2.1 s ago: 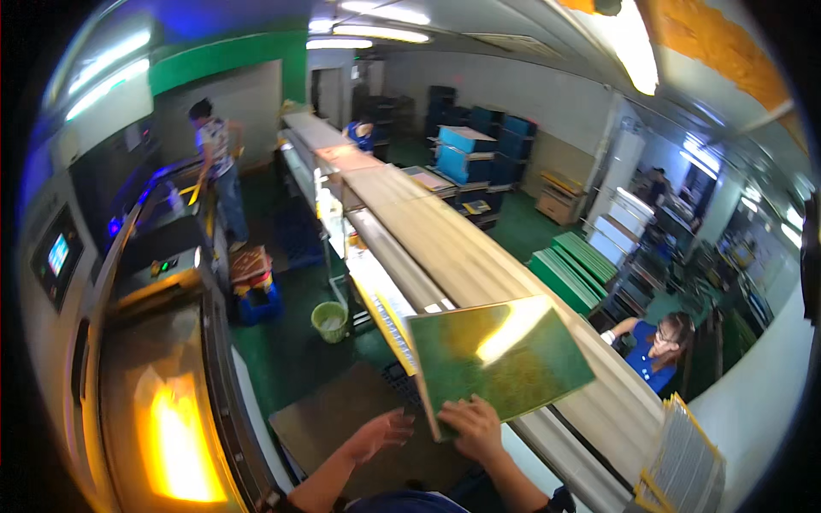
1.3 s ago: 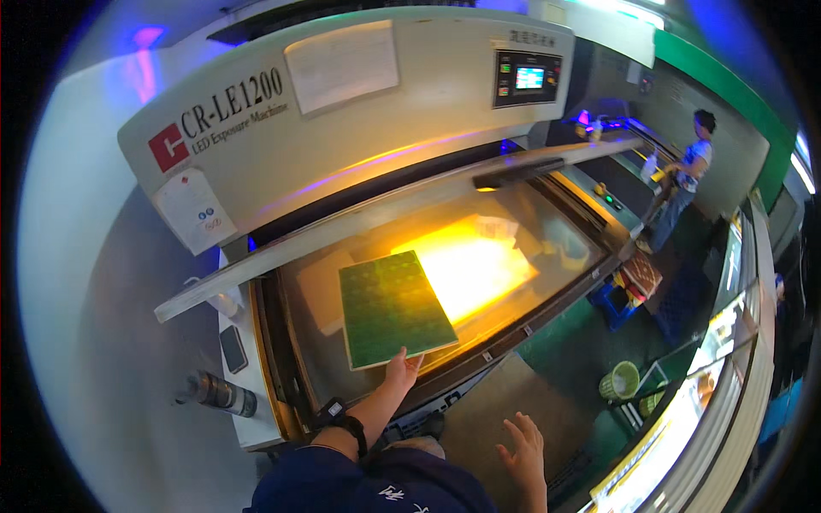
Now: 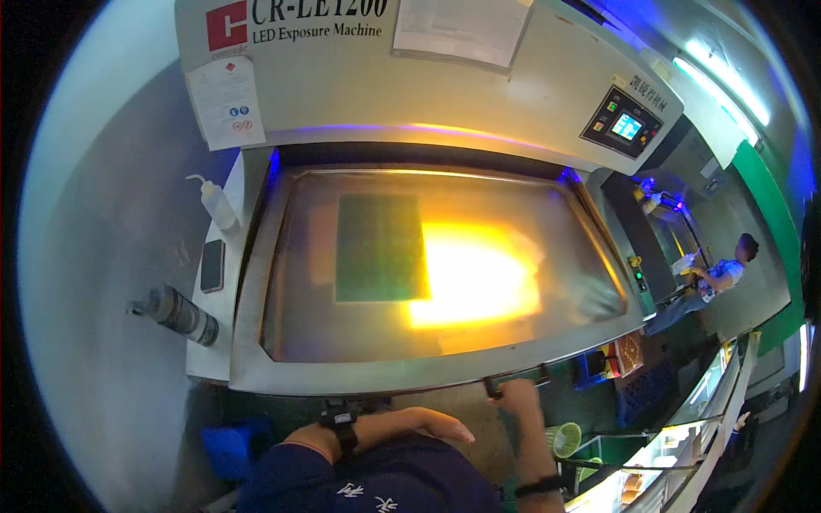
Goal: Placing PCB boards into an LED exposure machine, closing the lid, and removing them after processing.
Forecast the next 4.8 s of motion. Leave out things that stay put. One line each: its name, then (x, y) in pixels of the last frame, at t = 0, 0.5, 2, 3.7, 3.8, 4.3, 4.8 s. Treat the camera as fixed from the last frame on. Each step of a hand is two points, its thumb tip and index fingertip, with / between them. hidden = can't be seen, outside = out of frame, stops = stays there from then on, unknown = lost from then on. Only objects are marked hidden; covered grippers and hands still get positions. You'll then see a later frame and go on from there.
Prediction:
yellow squeegee: hidden hidden hidden (378, 190) (377, 188) (420, 358) (398, 210)
left hand: (464, 437)/(473, 434) (401, 348)/(398, 321) (454, 358)/(413, 321) (339, 200)/(350, 182) (336, 198)/(348, 180) (372, 376)/(379, 354) (365, 220)/(374, 204)
right hand: (492, 402)/(506, 396) (471, 411)/(481, 403) (503, 377)/(502, 369) (416, 198)/(404, 182) (413, 197)/(401, 181) (469, 358)/(452, 339) (447, 218)/(433, 205)

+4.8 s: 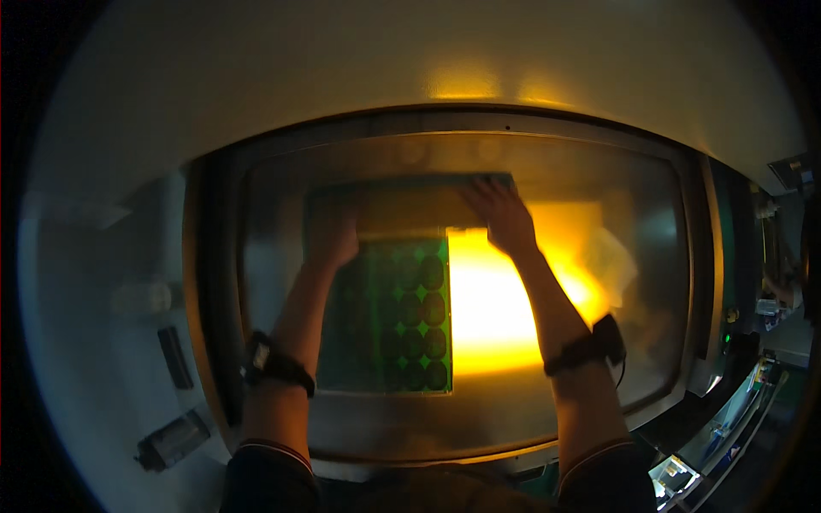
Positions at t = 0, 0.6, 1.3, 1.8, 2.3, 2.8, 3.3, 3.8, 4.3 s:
yellow squeegee: (410, 206) (410, 346) (521, 417) (531, 418) (446, 423) (427, 201) (470, 434) (475, 435) (538, 366)
left hand: (357, 230)/(369, 197) (374, 356)/(382, 333) (454, 451)/(465, 425) (472, 443)/(481, 421) (380, 437)/(385, 413) (414, 253)/(402, 236) (408, 422)/(428, 397) (427, 449)/(430, 423) (451, 487)/(433, 472)
right hand: (501, 216)/(476, 192) (505, 353)/(487, 333) (698, 351)/(720, 341) (699, 349)/(724, 334) (575, 445)/(601, 431) (520, 477)/(551, 466) (513, 449)/(537, 427) (521, 423)/(512, 409) (577, 371)/(576, 359)

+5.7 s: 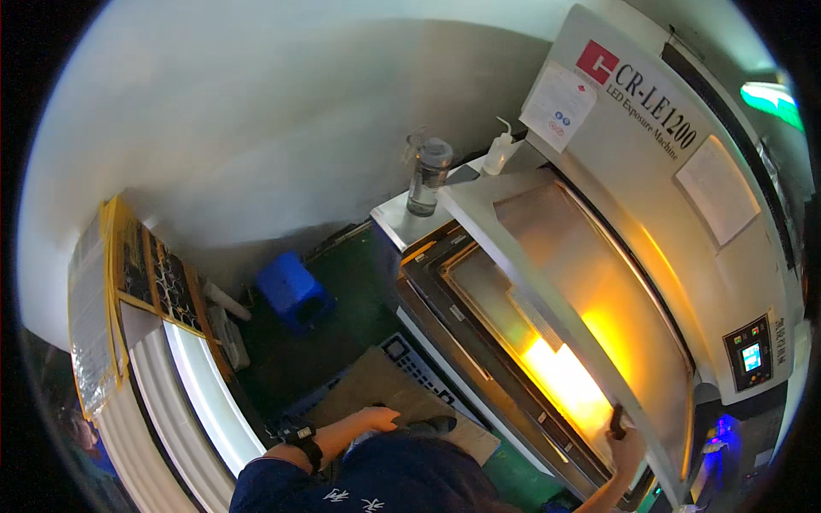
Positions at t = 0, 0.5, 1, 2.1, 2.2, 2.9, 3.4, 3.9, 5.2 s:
gray patterned PCB board: (494, 295) (494, 295) (519, 304) outside outside outside outside hidden hidden
gray patterned PCB board: hidden hidden hidden hidden hidden hidden outside outside (573, 277)
metal-framed transparent lid with black handle: (597, 301) (639, 264) (692, 262) (733, 431) stops
left hand: (396, 427)/(399, 414) (518, 319)/(502, 288) (502, 290)/(483, 260) (455, 438)/(466, 443) (436, 451)/(448, 457) (370, 451)/(383, 456) (375, 450)/(385, 454) outside (517, 332)/(529, 314)
right hand: (607, 435)/(619, 436) (688, 394)/(690, 397) (725, 356)/(732, 360) (380, 502)/(382, 495) (337, 497)/(341, 491) (319, 505)/(323, 492) outside (296, 505)/(314, 504) (639, 395)/(658, 388)

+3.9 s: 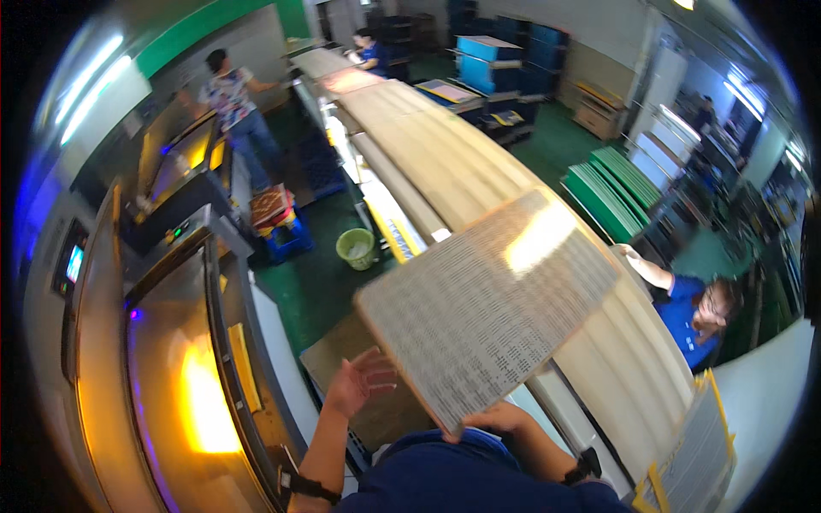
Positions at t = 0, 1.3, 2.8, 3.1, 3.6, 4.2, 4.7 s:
gray patterned PCB board: (488, 305) (190, 490) (200, 486) stops
yellow squeegee: (244, 367) (244, 367) (244, 367) (244, 367) (244, 367) (260, 390) (278, 359)
metal-framed transparent lid with black handle: (103, 346) (103, 346) (179, 447) (178, 439) (183, 416) (199, 423) (195, 424)
left hand: (358, 362)/(381, 353) (250, 478)/(237, 483) (238, 443)/(225, 452) (239, 447)/(224, 455) (243, 420)/(226, 453) (248, 426)/(229, 462) (245, 427)/(229, 460)
right hand: (466, 416)/(450, 412) (152, 391)/(137, 381) (295, 380)/(289, 369) (284, 388)/(276, 382) (290, 379)/(295, 381) (276, 346)/(273, 344) (287, 312)/(284, 324)

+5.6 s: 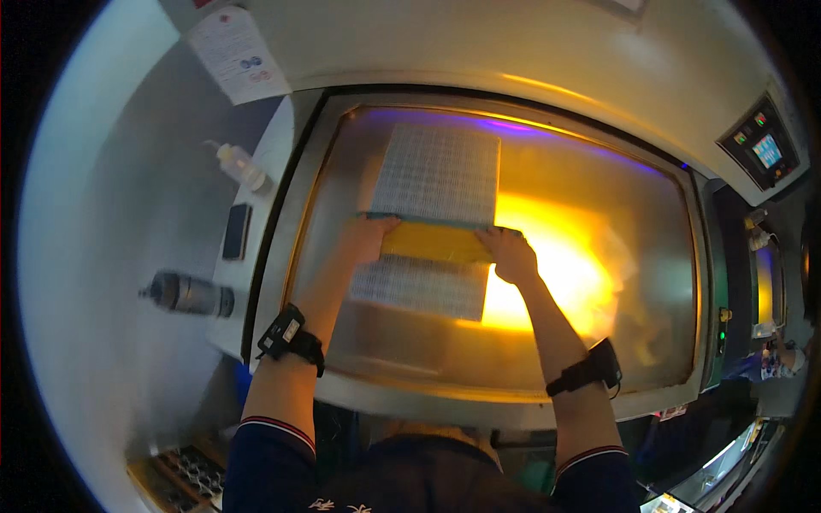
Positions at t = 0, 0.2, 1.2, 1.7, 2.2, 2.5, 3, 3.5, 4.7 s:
yellow squeegee: (436, 240) (434, 169) (422, 322) (455, 380) (474, 169) (471, 125) (472, 222) (478, 369) (558, 388)
left hand: (378, 239)/(398, 221) (389, 167)/(403, 154) (379, 297)/(381, 274) (396, 367)/(410, 340) (417, 171)/(439, 154) (424, 136)/(438, 126) (423, 236)/(431, 217) (391, 376)/(411, 342) (504, 402)/(514, 370)
right hand: (496, 256)/(481, 232) (494, 192)/(479, 166) (489, 323)/(473, 297) (507, 379)/(499, 357) (532, 189)/(513, 167) (525, 154)/(508, 134) (531, 253)/(517, 236) (513, 380)/(502, 353) (700, 339)/(714, 336)

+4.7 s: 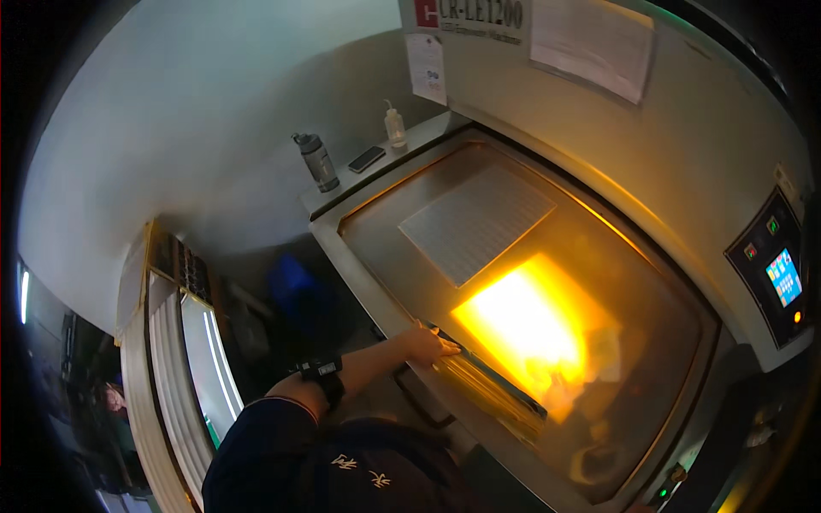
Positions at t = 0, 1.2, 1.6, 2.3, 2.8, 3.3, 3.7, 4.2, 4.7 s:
green PCB board: hidden hidden hidden hidden hidden (484, 210) (484, 210) (484, 210) (471, 229)
yellow squeegee: (477, 381) (520, 240) (444, 302) (482, 377) (490, 384) (496, 390) hidden hidden hidden
metal-framed transparent lid with black handle: hidden hidden hidden hidden (544, 265) (535, 277) (517, 273) (503, 238) (512, 233)
left hand: (434, 364)/(460, 350) (473, 231)/(489, 223) (398, 285)/(428, 282) (406, 380)/(427, 354) (385, 397)/(397, 382) (357, 356)/(370, 344) (332, 334)/(345, 326) (390, 290)/(397, 283) (416, 265)/(406, 244)
right hand: (642, 487)/(658, 495) (435, 386)/(464, 394) (455, 356)/(482, 333) (515, 415)/(516, 400) (514, 421)/(527, 407) (460, 370)/(478, 366) (431, 398)/(450, 407) (467, 332)/(469, 339) (478, 269)/(483, 266)

